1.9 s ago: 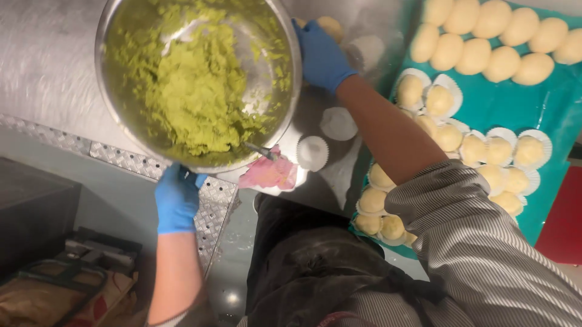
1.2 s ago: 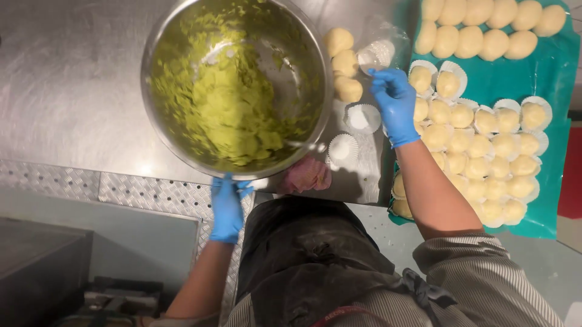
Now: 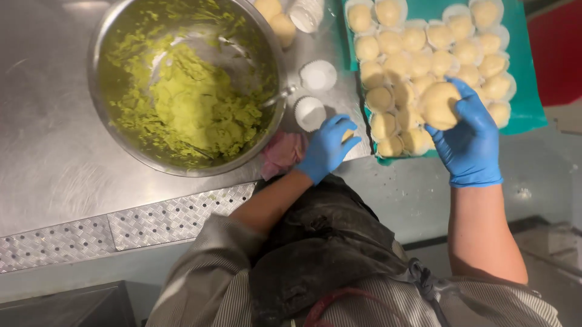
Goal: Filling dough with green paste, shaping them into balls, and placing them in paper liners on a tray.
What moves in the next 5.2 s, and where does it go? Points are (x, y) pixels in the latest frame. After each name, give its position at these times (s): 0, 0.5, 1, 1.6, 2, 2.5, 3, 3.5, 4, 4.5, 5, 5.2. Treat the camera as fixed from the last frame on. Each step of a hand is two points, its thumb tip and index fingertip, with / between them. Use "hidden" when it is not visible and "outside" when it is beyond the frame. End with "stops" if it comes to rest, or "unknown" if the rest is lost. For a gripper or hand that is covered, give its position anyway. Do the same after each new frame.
metal spoon: (277, 97) (277, 97) (277, 97) (277, 97) (277, 97) (277, 97) (277, 97) (277, 97) (277, 97) (276, 104) (274, 111) (269, 114)
pale dough ball: (441, 105) (370, 146) (361, 155) (323, 168) (296, 173) (220, 216) (237, 207) (251, 196) (253, 194) (195, 185) (187, 185) (189, 187)
small lump of dough: (347, 135) hidden hidden hidden hidden hidden (364, 136) stops
left hand: (354, 141)/(351, 127) (360, 148)/(363, 124) (346, 159)/(342, 132) (305, 179)/(303, 158) (267, 206)/(258, 173) (210, 220)/(202, 202) (215, 213)/(219, 192) (232, 217)/(223, 202) (224, 209)/(224, 213) (186, 192)/(193, 173) (158, 194)/(176, 173) (191, 190)/(172, 180)
right hand: (455, 109)/(447, 81) (386, 143)/(378, 131) (366, 149)/(364, 130) (336, 161)/(329, 150) (310, 153)/(312, 149) (257, 189)/(243, 168) (244, 202)/(235, 181) (261, 178)/(259, 175) (262, 184)/(258, 183) (276, 116)/(281, 90) (290, 112)/(280, 108) (289, 114)/(284, 111)

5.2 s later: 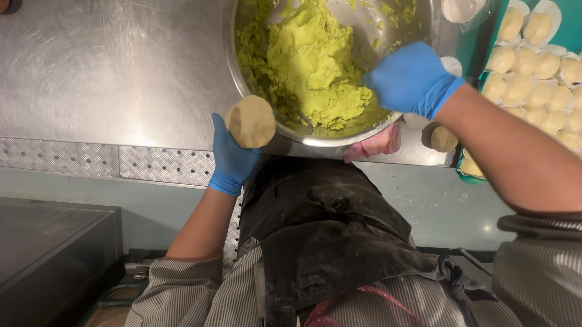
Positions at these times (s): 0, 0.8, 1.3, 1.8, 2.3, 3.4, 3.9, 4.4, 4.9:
metal spoon: (360, 80) (366, 97) (371, 110) (427, 125) (447, 129) (447, 74) (451, 79) (457, 86) (465, 94)
pale dough ball: (251, 122) (254, 127) (254, 124) (361, 105) (383, 108) (357, 108) (371, 110) (360, 98) (345, 108)
left hand: (253, 126)/(235, 108) (223, 123)/(247, 110) (220, 114)/(247, 106) (383, 133)/(370, 84) (398, 116)/(396, 94) (359, 109)/(366, 92) (356, 104)/(381, 88) (364, 128)/(359, 101) (336, 117)/(347, 87)
right hand: (387, 87)/(381, 82) (360, 74)/(368, 81) (386, 139)/(394, 122) (455, 124)/(438, 112) (462, 126)/(461, 126) (496, 74)/(494, 68) (404, 125)/(419, 70) (381, 136)/(404, 110) (439, 109)/(461, 93)

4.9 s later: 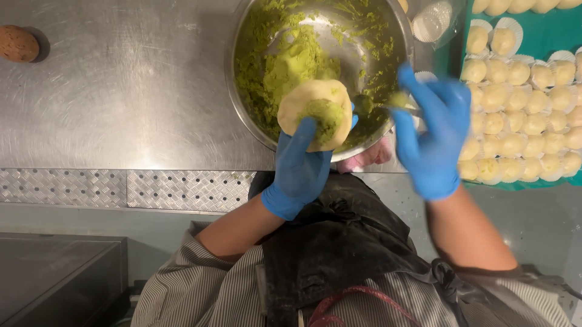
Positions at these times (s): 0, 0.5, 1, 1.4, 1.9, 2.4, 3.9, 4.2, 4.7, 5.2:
pale dough ball: (316, 114) (353, 133) (356, 139) (387, 150) (422, 142) (422, 151) (427, 157) (426, 172) (425, 148) (440, 156)
left hand: (306, 122)/(318, 96) (344, 131)/(363, 107) (358, 141)/(370, 120) (389, 153)/(402, 133) (429, 151)/(433, 138) (448, 156)/(452, 142) (438, 156)/(458, 129) (431, 162)/(450, 153) (432, 128)/(455, 114) (442, 148)/(464, 126)
right hand: (399, 109)/(415, 94) (355, 162)/(374, 112) (409, 156)/(403, 131) (411, 169)/(413, 160) (457, 163)/(454, 162) (445, 159)/(456, 165) (445, 153)/(454, 145) (430, 186)/(452, 171) (441, 160)/(452, 150) (457, 162)/(470, 147)

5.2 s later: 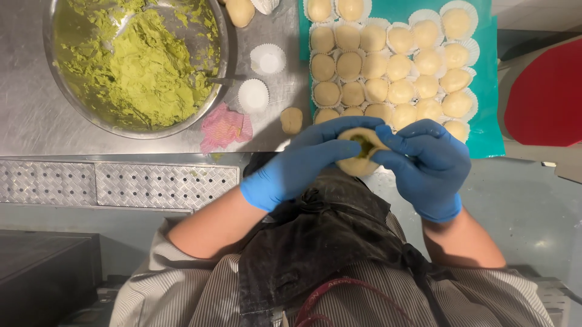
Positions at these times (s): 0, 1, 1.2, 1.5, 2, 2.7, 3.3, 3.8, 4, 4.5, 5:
pale dough ball: (360, 152) (357, 156) (361, 169) (353, 167) (355, 170) (354, 149) (349, 159) (349, 153) (371, 156) (450, 146) (348, 152)
pink cloth: (225, 127) (225, 127) (225, 127) (225, 127) (225, 127) (225, 127) (225, 127) (225, 127) (225, 127) (238, 129) (232, 129)
left hand: (354, 146)/(375, 119) (355, 157)/(376, 130) (356, 173)/(368, 164) (362, 157)/(381, 118) (319, 103)/(395, 96) (322, 108)/(380, 104) (308, 110)/(376, 111) (319, 113)/(373, 113) (333, 123)/(368, 126) (228, 137)/(221, 130) (327, 114)/(361, 103)
right hand: (378, 154)/(387, 138) (363, 173)/(375, 163) (349, 189)/(360, 140) (355, 173)/(374, 166) (364, 165)/(375, 164) (376, 163)/(371, 145) (360, 164)/(366, 143) (349, 159)/(362, 144) (379, 133)/(384, 141) (443, 125)/(437, 120) (363, 133)/(370, 145)

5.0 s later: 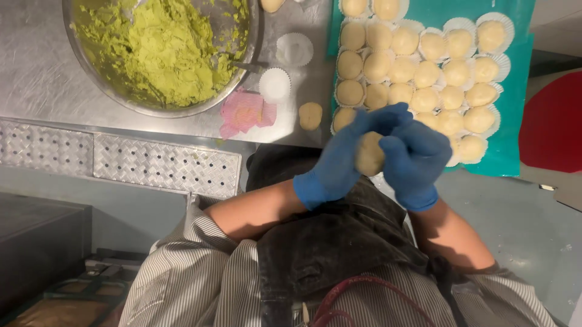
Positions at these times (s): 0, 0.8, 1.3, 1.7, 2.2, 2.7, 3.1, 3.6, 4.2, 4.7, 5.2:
pale dough ball: (370, 153) (418, 179) (432, 151) (430, 118) (432, 118) (434, 67) outside (451, 10) stops
pale dough ball: hidden hidden hidden hidden hidden hidden hidden outside outside (353, 118) (300, 137)
white paper liner: (294, 50) (290, 56) (338, 72) (394, 123) (435, 107) (434, 69) outside outside (450, 6) stops
left hand: (361, 112)/(396, 105) (288, 58)/(273, 38) (316, 71)/(317, 40) (384, 112)/(399, 104) (382, 105)/(392, 94) (377, 96)/(370, 84) (325, 105)/(338, 100) (331, 105)/(343, 99) (315, 120)/(326, 112) (370, 139)/(380, 115) (290, 144)/(280, 104)
right hand: (389, 136)/(394, 149) (460, 158)/(409, 162) (453, 143)/(414, 132) (415, 116)/(412, 101) (395, 132)/(416, 95) (420, 83)/(424, 52) outside outside outside (370, 88)/(342, 97) (324, 126)/(324, 110)

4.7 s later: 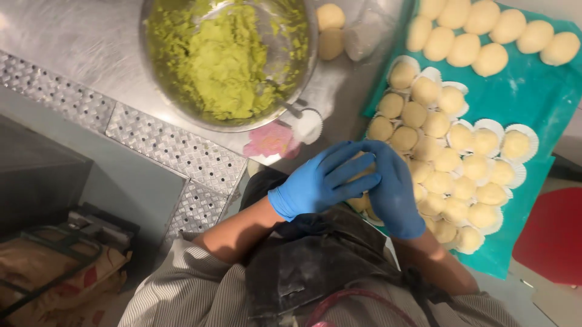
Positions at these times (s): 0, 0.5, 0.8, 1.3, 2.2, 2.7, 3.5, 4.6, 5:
pale dough ball: (359, 169) (310, 170) (296, 179) (320, 176) (319, 179) (320, 172) (318, 177) (296, 188) (229, 127)
left hand: (369, 192)/(383, 174) (299, 173)/(302, 136) (289, 168)/(301, 148) (303, 182)/(305, 144) (304, 169)/(306, 161) (306, 164)/(311, 154) (308, 172)/(310, 165) (291, 212)/(304, 150) (221, 129)/(233, 114)
right hand: (382, 148)/(357, 146) (333, 166)/(337, 153) (312, 169)/(314, 163) (338, 165)/(338, 165) (329, 175)/(329, 163) (317, 168)/(331, 157) (318, 174)/(323, 167) (317, 179)/(314, 172) (358, 129)/(383, 117)

